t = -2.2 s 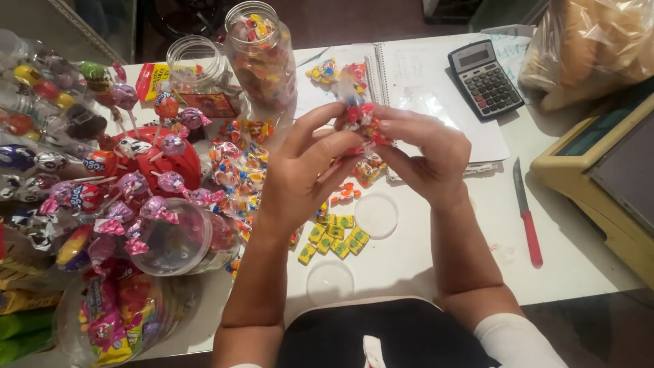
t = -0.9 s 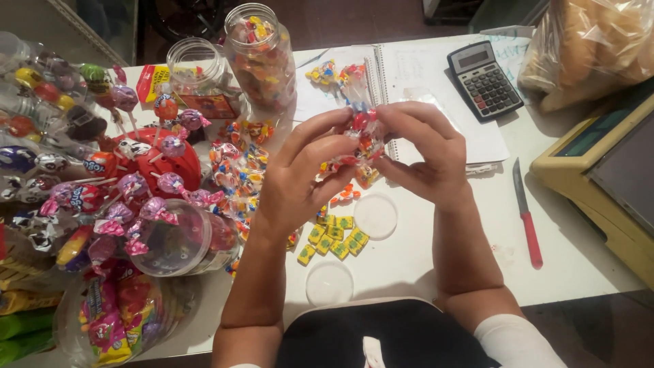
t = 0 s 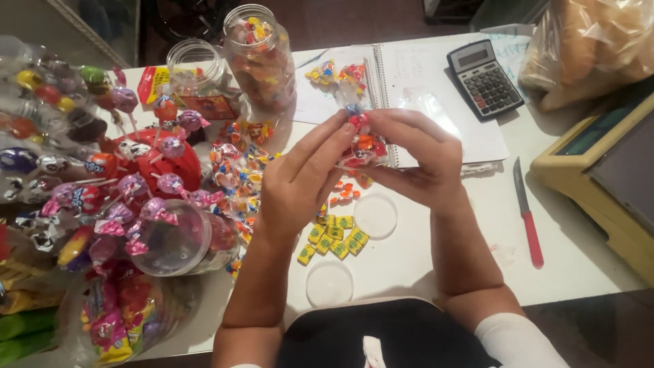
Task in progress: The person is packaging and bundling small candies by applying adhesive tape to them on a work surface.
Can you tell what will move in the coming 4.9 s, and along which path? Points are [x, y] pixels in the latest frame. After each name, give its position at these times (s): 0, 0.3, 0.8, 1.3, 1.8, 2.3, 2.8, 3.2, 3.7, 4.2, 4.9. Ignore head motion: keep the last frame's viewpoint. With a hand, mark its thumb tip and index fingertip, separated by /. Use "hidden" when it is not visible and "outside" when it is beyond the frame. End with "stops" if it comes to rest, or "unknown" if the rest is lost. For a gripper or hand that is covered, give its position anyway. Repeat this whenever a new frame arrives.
clear bag of red and blue candies: [363, 141] [366, 147] [357, 123] [357, 128] [374, 107] [393, 87] [357, 139] [356, 116] [333, 135] [304, 149] [304, 149]
left hand: [353, 158]/[359, 133] [352, 162]/[365, 143] [359, 147]/[336, 99] [352, 149]/[335, 97] [344, 145]/[314, 96] [271, 141]/[248, 123] [259, 142]/[241, 132] [263, 142]/[248, 130] [251, 147]/[237, 137] [244, 150]/[233, 144] [238, 153]/[228, 148]
right hand: [358, 165]/[370, 119] [366, 162]/[372, 127] [373, 142]/[371, 106] [369, 145]/[365, 118] [376, 117]/[378, 101] [404, 97]/[411, 82] [364, 141]/[370, 138] [373, 121]/[372, 117] [368, 129]/[347, 123] [323, 184]/[310, 157] [318, 206]/[319, 202]

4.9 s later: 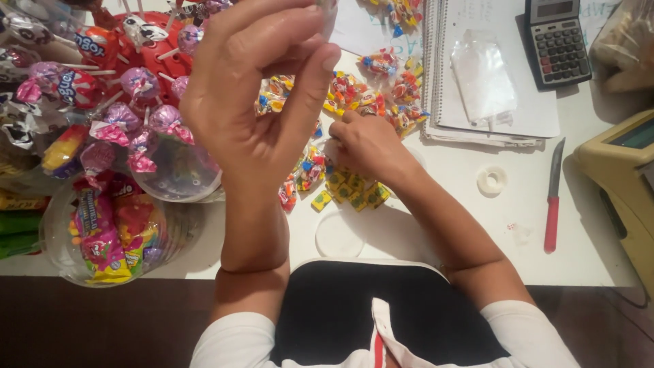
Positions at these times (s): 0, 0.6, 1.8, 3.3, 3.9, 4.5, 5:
clear bag of yellow and orange candies: [348, 94] [336, 101] [383, 72] [426, 20] [424, 13] [413, 32] [409, 36]
left hand: [325, 39]/[317, 25] [285, 52]/[266, 31] [375, 46]/[391, 17] [431, 59]/[420, 16] [414, 24]/[421, 9] [416, 44]/[423, 15] [418, 48]/[405, 12]
right hand: [342, 144]/[344, 140] [323, 109]/[321, 82] [400, 49]/[398, 58] [486, 40]/outside [431, 44]/[443, 24] [439, 52]/[444, 25] [449, 54]/[447, 22]

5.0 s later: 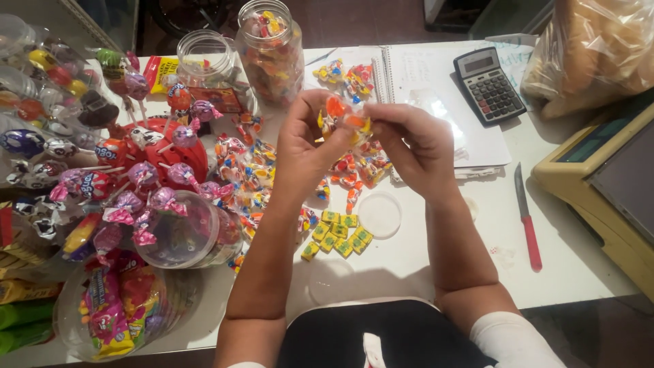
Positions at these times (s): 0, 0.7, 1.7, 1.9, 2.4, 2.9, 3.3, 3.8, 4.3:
clear bag of yellow and orange candies: [344, 120] [355, 126] [355, 136] [359, 141] [366, 139] [364, 156] [358, 166] [356, 203] [362, 164]
left hand: [354, 127]/[339, 103] [336, 115]/[350, 103] [358, 130]/[349, 119] [367, 137]/[357, 125] [364, 148]/[358, 132] [363, 147]/[364, 141] [361, 149]/[361, 142] [372, 193]/[357, 164] [368, 170]/[374, 135]
right hand: [377, 127]/[368, 107] [368, 130]/[369, 114] [373, 140]/[365, 115] [366, 147]/[356, 122] [375, 126]/[374, 122] [362, 138]/[365, 129] [369, 153]/[362, 140] [375, 189]/[356, 176] [389, 160]/[393, 154]

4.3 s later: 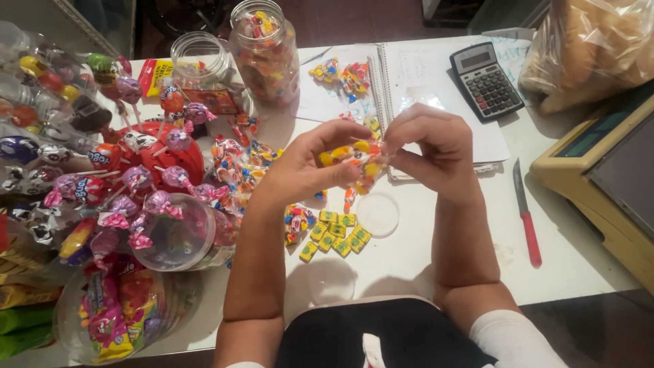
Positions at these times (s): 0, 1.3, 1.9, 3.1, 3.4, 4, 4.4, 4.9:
clear bag of yellow and orange candies: [356, 164] [365, 129] [372, 145] [361, 142] [374, 151] [376, 169] [370, 156] [392, 171]
left hand: [361, 169]/[368, 133] [356, 146]/[358, 94] [381, 147]/[372, 154] [381, 152]/[378, 136] [374, 149]/[376, 134] [388, 157]/[386, 145] [353, 140]/[350, 143] [387, 158]/[392, 161]
right hand: [384, 158]/[386, 153] [392, 141]/[399, 144] [397, 124]/[404, 126] [378, 152]/[383, 146] [377, 146]/[386, 142] [389, 152]/[396, 142] [476, 193]/[477, 184] [460, 214]/[463, 212]

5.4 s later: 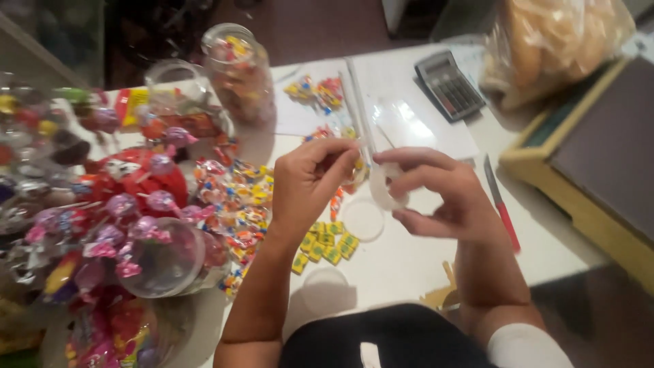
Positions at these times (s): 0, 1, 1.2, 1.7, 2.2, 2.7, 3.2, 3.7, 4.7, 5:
clear bag of yellow and orange candies: [355, 172] [364, 181] [367, 181] [365, 178] [361, 176] [357, 174] [362, 164] [355, 159] [352, 159] [336, 149]
roll of clear adhesive tape: [386, 185] [385, 148] [386, 142] [380, 148] [381, 151] [375, 147] [382, 114] [393, 126] [400, 127] [421, 124]
left hand: [357, 154]/[357, 148] [367, 190]/[372, 184] [367, 193]/[373, 186] [365, 181]/[369, 170] [361, 173]/[365, 164] [356, 171]/[357, 164] [361, 157]/[364, 153] [352, 155]/[353, 149] [355, 145]/[357, 138] [334, 130]/[335, 122]
right hand: [395, 213]/[393, 197] [385, 172]/[388, 162] [386, 167]/[388, 155] [380, 174]/[379, 159] [378, 176]/[378, 161] [373, 171]/[372, 156] [372, 130]/[383, 122] [372, 137]/[370, 130] [374, 126]/[378, 122] [395, 125]/[399, 125]

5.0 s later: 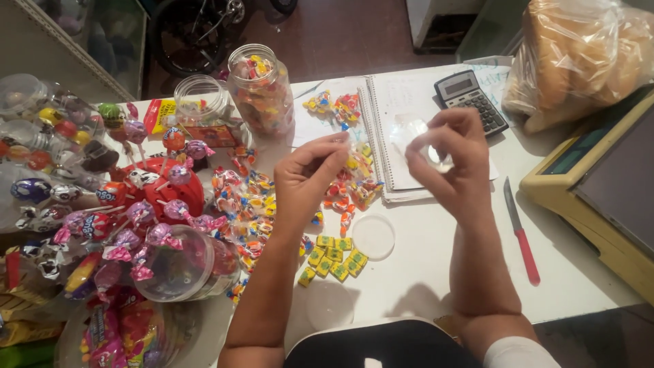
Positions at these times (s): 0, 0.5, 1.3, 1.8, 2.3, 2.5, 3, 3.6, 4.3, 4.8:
clear bag of yellow and orange candies: [347, 172] [365, 180] [361, 182] [365, 180] [358, 179] [359, 180] [367, 193] [369, 195] [365, 200] [364, 201]
roll of clear adhesive tape: [435, 151] [410, 161] [408, 161] [403, 163] [402, 165] [402, 164] [402, 171] [400, 173] [393, 172] [387, 165]
left hand: [346, 154]/[347, 146] [364, 163]/[369, 157] [373, 177]/[375, 163] [358, 166]/[371, 164] [359, 160]/[352, 152] [359, 158]/[361, 156] [372, 182]/[371, 169] [365, 181]/[368, 177] [360, 179]/[368, 177] [363, 182]/[371, 181]
right hand: [408, 150]/[411, 151] [379, 166]/[383, 166] [376, 163]/[383, 162] [375, 170]/[377, 148] [373, 170]/[372, 166] [374, 168]/[372, 166] [373, 178]/[374, 169] [371, 185]/[400, 143] [369, 183]/[376, 161] [371, 184]/[388, 128]

